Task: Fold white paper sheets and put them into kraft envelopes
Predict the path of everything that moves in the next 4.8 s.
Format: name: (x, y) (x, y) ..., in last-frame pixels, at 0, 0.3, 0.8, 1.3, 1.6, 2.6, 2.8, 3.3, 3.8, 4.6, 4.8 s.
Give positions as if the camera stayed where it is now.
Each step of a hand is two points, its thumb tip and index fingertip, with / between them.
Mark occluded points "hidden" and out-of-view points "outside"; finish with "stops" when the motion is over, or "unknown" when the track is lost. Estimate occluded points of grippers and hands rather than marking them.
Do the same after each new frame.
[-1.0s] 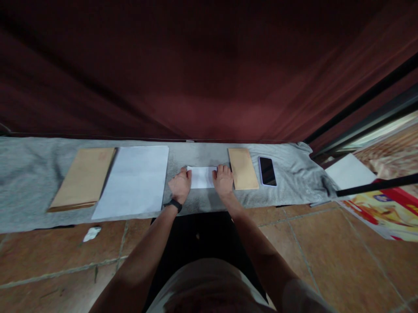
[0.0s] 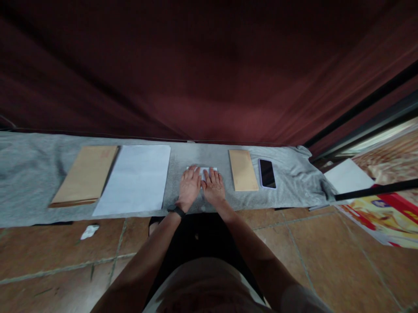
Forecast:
folded white paper: (202, 177) (201, 177) (202, 178) (200, 177) (199, 177) (198, 179) (200, 181) (208, 184) (202, 183) stops
left hand: (198, 177)/(197, 170) (203, 181)/(202, 171) (202, 182)/(196, 170) (200, 182)/(196, 171) (199, 183)/(193, 172) (193, 178)/(189, 176) (185, 174)/(186, 175) (200, 195)/(200, 188) (185, 178)/(185, 168) (205, 190)/(205, 180) (201, 190)/(203, 179)
right hand: (203, 183)/(205, 172) (206, 182)/(208, 171) (209, 179)/(215, 170) (201, 181)/(205, 171) (205, 178)/(210, 168) (204, 185)/(204, 173) (209, 187)/(202, 179) (213, 185)/(212, 184) (215, 187)/(215, 187) (215, 183)/(215, 176) (202, 185)/(200, 178)

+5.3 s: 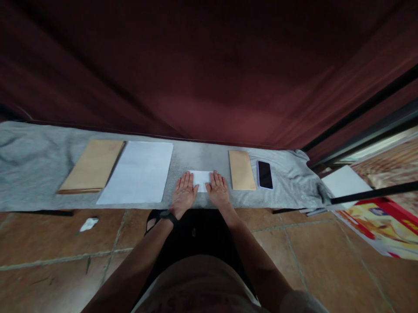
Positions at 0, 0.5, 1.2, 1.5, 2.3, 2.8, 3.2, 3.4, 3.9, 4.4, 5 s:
left hand: (196, 186)/(191, 175) (204, 198)/(203, 185) (204, 204)/(205, 194) (203, 203)/(201, 189) (193, 191)/(199, 186) (193, 172)/(192, 173) (189, 177)/(190, 168) (189, 175)/(190, 167) (190, 185)/(188, 174) (206, 184)/(204, 174) (203, 185)/(198, 173)
right hand: (208, 185)/(212, 174) (209, 185)/(213, 175) (198, 183)/(195, 176) (208, 189)/(208, 178) (209, 193)/(208, 182) (217, 172)/(216, 175) (219, 177)/(218, 172) (214, 179)/(215, 169) (206, 184)/(209, 174) stops

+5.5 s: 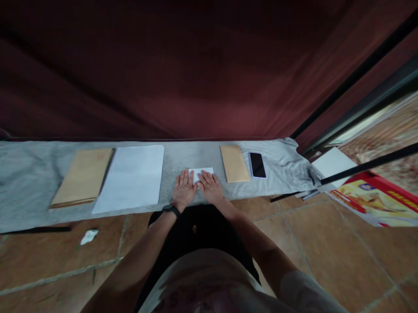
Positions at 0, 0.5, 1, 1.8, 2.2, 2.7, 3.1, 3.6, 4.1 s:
folded white paper: (199, 177) (201, 179) (200, 180) (196, 174) (198, 161) (195, 177) (198, 179) stops
left hand: (197, 183)/(193, 172) (196, 182)/(192, 171) (197, 174)/(201, 168) (191, 180)/(189, 179) (179, 164)/(185, 168) (188, 182)/(186, 175) (188, 184)/(185, 174) (202, 181)/(201, 172) (193, 183)/(191, 172)
right hand: (200, 183)/(200, 174) (206, 183)/(209, 172) (208, 183)/(209, 173) (205, 179)/(204, 173) (207, 172)/(202, 165) (203, 188)/(199, 183) (201, 185)/(204, 175) (203, 186)/(206, 175) (206, 182)/(207, 173)

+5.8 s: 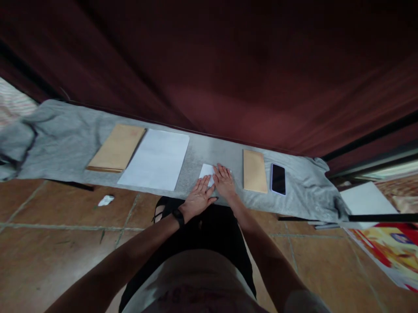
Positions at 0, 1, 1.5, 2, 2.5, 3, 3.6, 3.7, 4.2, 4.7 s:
folded white paper: (213, 178) (215, 176) (226, 165) (219, 172) (218, 170) (216, 175) stops
left hand: (215, 198)/(215, 184) (207, 177)/(206, 171) (207, 166)/(208, 166) (209, 180)/(209, 177) (202, 176)/(208, 170) (202, 189)/(208, 180) (218, 189)/(217, 177) (216, 189)/(215, 178) (210, 184)/(212, 175) (212, 186)/(214, 174)
right hand: (214, 176)/(214, 168) (221, 184)/(226, 174) (228, 175)/(224, 170) (228, 178)/(228, 177) (238, 171)/(228, 172) (227, 181)/(227, 172) (221, 186)/(219, 176) (221, 184)/(219, 174) (216, 183)/(214, 174) (213, 176)/(213, 168)

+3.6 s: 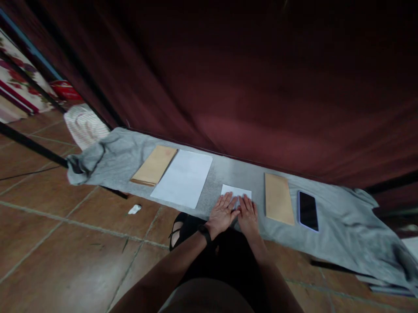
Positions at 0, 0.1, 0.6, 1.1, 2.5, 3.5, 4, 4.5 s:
left hand: (238, 212)/(237, 199) (236, 212)/(235, 200) (231, 206)/(232, 196) (232, 208)/(234, 196) (231, 201)/(227, 188) (159, 171)/(144, 167) (143, 164)/(137, 165) unknown
right hand: (241, 209)/(239, 198) (241, 207)/(240, 196) (236, 205)/(234, 196) (233, 198)/(233, 189) (241, 204)/(246, 193) (233, 205)/(235, 194) (233, 204)/(235, 193) (234, 201)/(235, 193)

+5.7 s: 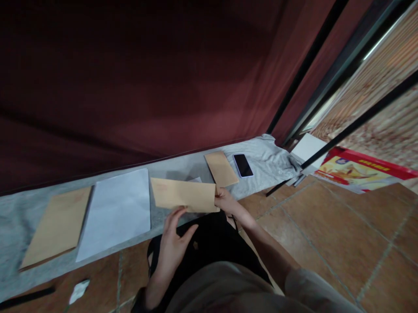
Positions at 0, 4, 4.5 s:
kraft envelope: (185, 195) (224, 249) (225, 249)
left hand: (194, 223)/(187, 213) (215, 265)/(220, 232) (209, 260)/(221, 234)

